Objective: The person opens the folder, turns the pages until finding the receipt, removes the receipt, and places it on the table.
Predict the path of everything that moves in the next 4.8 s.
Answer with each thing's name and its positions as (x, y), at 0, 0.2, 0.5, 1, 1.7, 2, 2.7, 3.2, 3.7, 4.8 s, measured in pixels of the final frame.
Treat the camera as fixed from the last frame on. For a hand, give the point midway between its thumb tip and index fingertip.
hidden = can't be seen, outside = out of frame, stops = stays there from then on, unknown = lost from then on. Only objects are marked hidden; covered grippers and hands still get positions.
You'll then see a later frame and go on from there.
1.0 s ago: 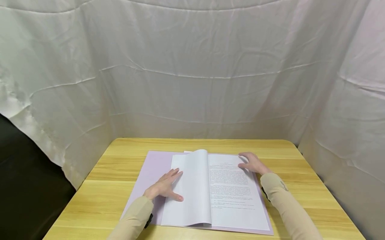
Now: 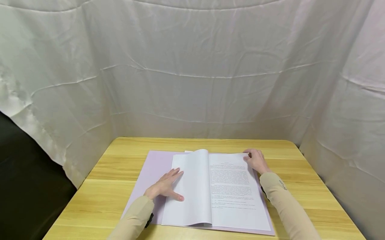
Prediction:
white paper page: (235, 189) (235, 189) (235, 189) (234, 189) (234, 188) (234, 186) (233, 185) (230, 184) (225, 185) (216, 183)
right hand: (245, 155) (246, 155) (247, 155) (246, 155) (244, 155) (244, 156) (245, 158) (242, 158) (236, 160) (222, 166)

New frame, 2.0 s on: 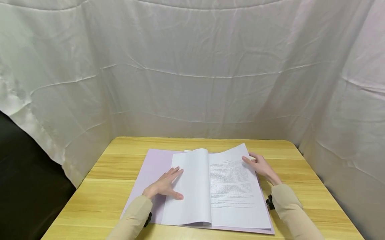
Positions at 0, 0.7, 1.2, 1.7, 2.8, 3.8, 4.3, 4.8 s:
white paper page: (234, 186) (233, 185) (230, 184) (225, 184) (216, 182) (201, 181) (195, 183) (190, 184)
left hand: (183, 183) (183, 181) (185, 180) (189, 176) (193, 168) (190, 168) (182, 169) (179, 176)
right hand: (243, 156) (244, 158) (242, 158) (236, 160) (222, 166) (220, 171) (230, 169) (236, 168)

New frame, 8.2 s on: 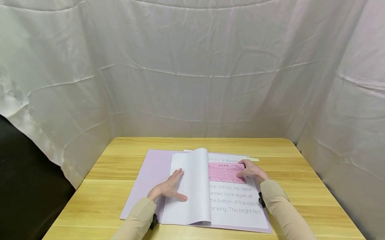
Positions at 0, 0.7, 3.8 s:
pink receipt: (227, 173) (228, 171) (279, 173)
right hand: (238, 171) (239, 168) (294, 171)

